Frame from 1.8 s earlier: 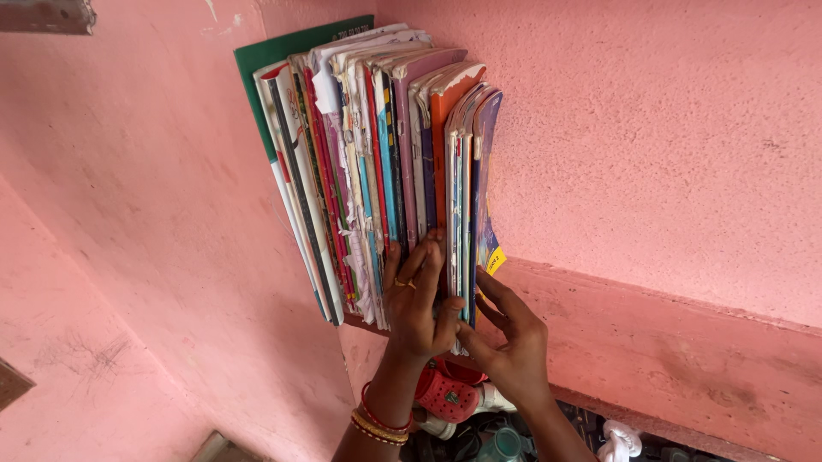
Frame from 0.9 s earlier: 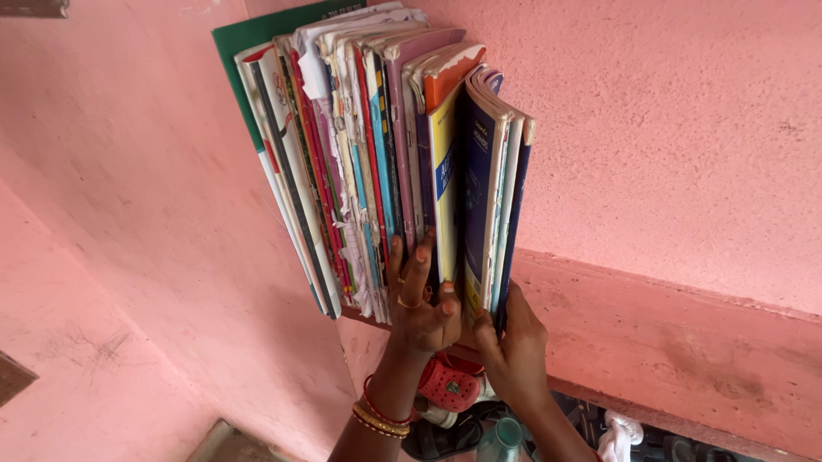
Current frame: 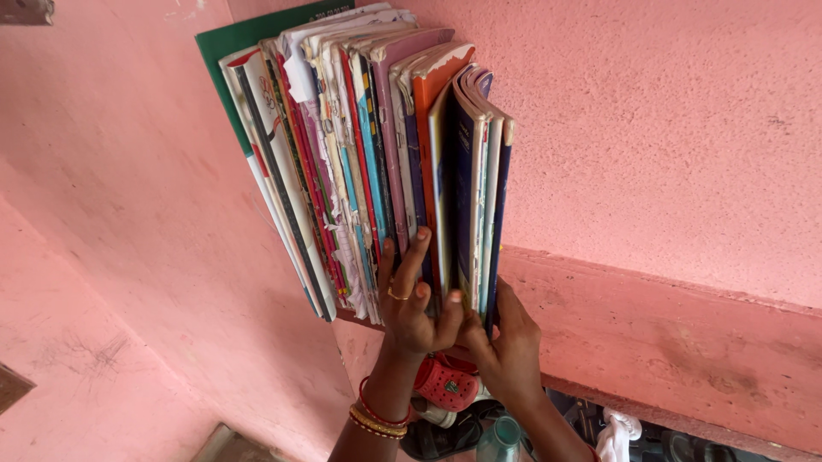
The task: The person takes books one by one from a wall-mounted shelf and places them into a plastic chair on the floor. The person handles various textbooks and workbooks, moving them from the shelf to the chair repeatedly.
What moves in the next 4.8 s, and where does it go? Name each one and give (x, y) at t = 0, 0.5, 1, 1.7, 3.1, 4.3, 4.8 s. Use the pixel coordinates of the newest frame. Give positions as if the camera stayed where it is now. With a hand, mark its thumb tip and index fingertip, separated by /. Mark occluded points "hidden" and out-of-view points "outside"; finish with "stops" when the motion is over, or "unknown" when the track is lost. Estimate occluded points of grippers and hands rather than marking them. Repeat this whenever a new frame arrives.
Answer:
blue ELGA 1 reader book: (500, 216) (478, 194) (476, 191) (478, 193) (480, 200) (470, 209) (455, 235)
green and orange Physical Science 9 textbook: (489, 213) (456, 207) stops
left hand: (449, 287)/(417, 281) (448, 285)/(414, 271) (449, 286)/(419, 268) (458, 288)/(419, 265) (456, 288)/(448, 265) (462, 322)/(448, 275) (508, 395)/(447, 328)
right hand: (473, 313)/(485, 274) (465, 314)/(476, 267) (464, 314)/(475, 270) (469, 317)/(477, 272) (483, 307)/(482, 285) (463, 347)/(474, 298) (474, 405)/(472, 351)

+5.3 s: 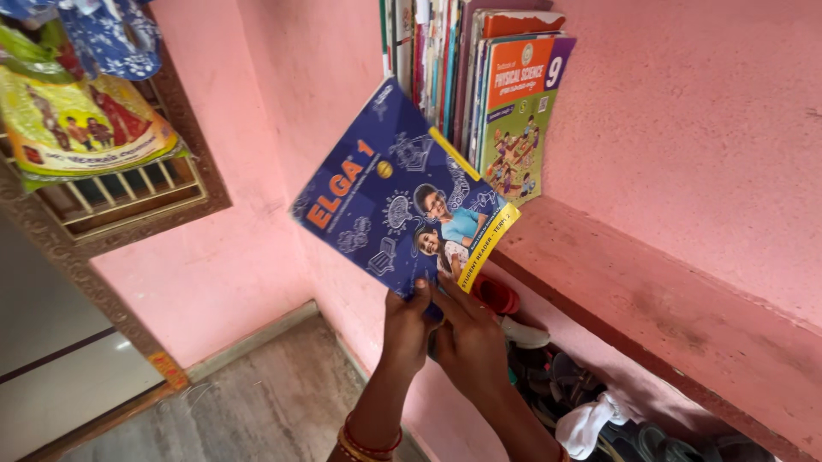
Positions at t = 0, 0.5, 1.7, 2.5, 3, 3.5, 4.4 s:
blue ELGA 1 reader book: (401, 195) (383, 222) (247, 398) outside outside outside outside
left hand: (422, 278)/(429, 266) (392, 313)/(398, 301) outside outside unknown
right hand: (446, 322)/(433, 284) (463, 316)/(479, 276) (343, 412)/(338, 406) outside outside outside outside

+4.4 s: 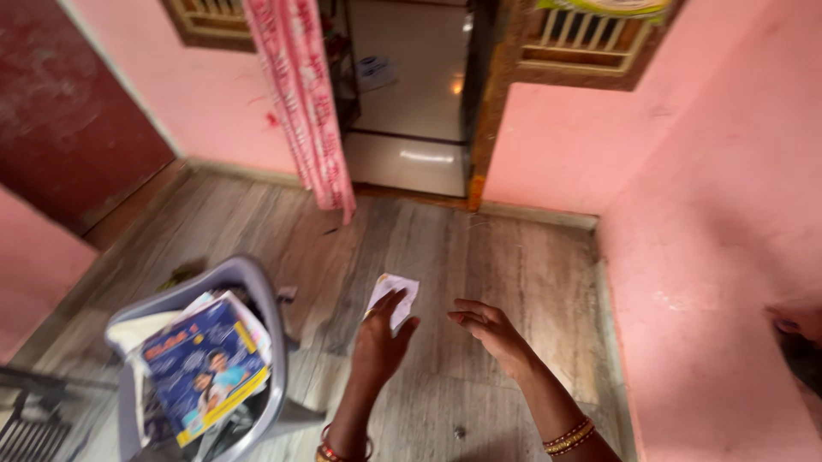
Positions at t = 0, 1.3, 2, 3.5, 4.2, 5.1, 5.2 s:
green and orange Physical Science 9 textbook: outside outside outside outside outside (717, 231) (681, 228)
left hand: (415, 319)/(404, 289) outside outside outside (765, 287)/(773, 260) (656, 281)/(664, 253) (628, 277)/(635, 253)
right hand: (461, 319)/(456, 304) outside outside outside outside outside/(818, 295) (789, 309)/(784, 293)

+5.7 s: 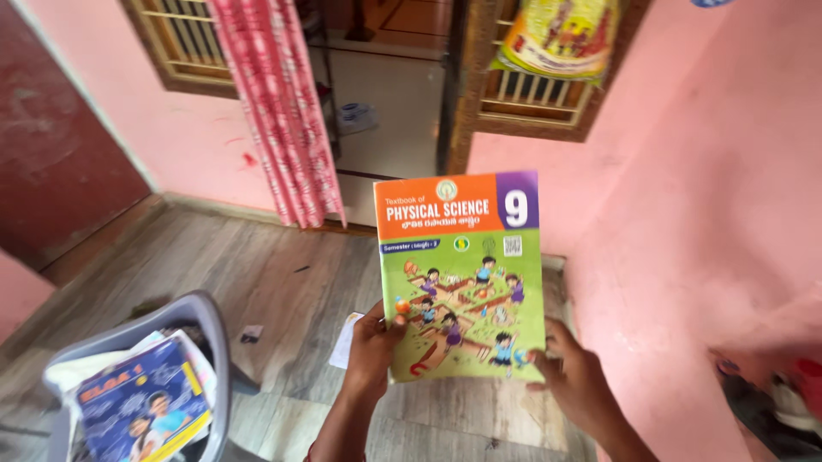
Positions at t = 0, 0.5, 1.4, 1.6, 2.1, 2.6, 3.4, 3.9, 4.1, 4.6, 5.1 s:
green and orange Physical Science 9 textbook: (460, 276) (344, 318) (170, 359) (136, 319) (171, 375) stops
left hand: (407, 315)/(413, 297) (274, 380)/(256, 343) outside/(34, 446) (14, 425)/outside (141, 434)/(58, 425) (213, 410)/(153, 385) (306, 377)/(285, 333) (354, 370)/(343, 327) (378, 367)/(363, 328) (468, 390)/(454, 340) (586, 395)/(577, 352)
right hand: (528, 350)/(533, 319) (388, 368)/(383, 338) (208, 379)/(204, 344) (181, 348)/(176, 316) (227, 367)/(226, 337) (240, 385)/(236, 356) (323, 373)/(325, 337) (359, 371)/(362, 340) (382, 373)/(377, 356) (475, 389)/(467, 378) (588, 397)/(585, 380)

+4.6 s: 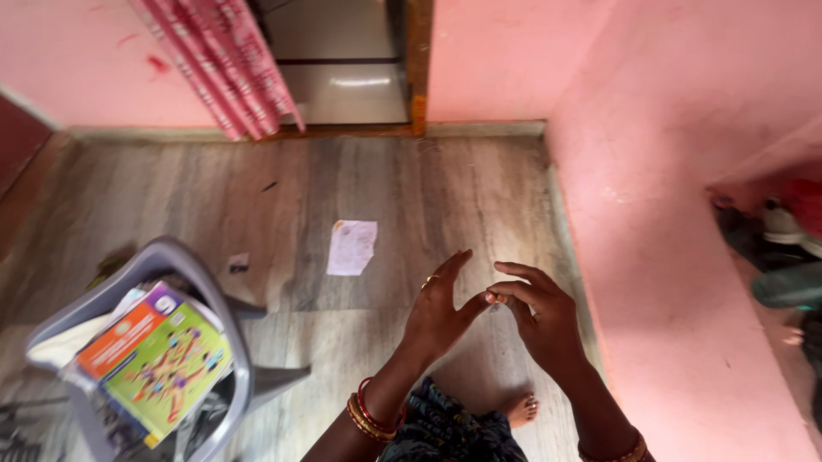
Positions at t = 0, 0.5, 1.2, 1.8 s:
left hand: (493, 298)/(466, 249) (618, 277)/(601, 234) (780, 236)/(756, 198) outside
right hand: (500, 296)/(490, 287) (622, 278)/(618, 262) (796, 241)/(795, 228) outside

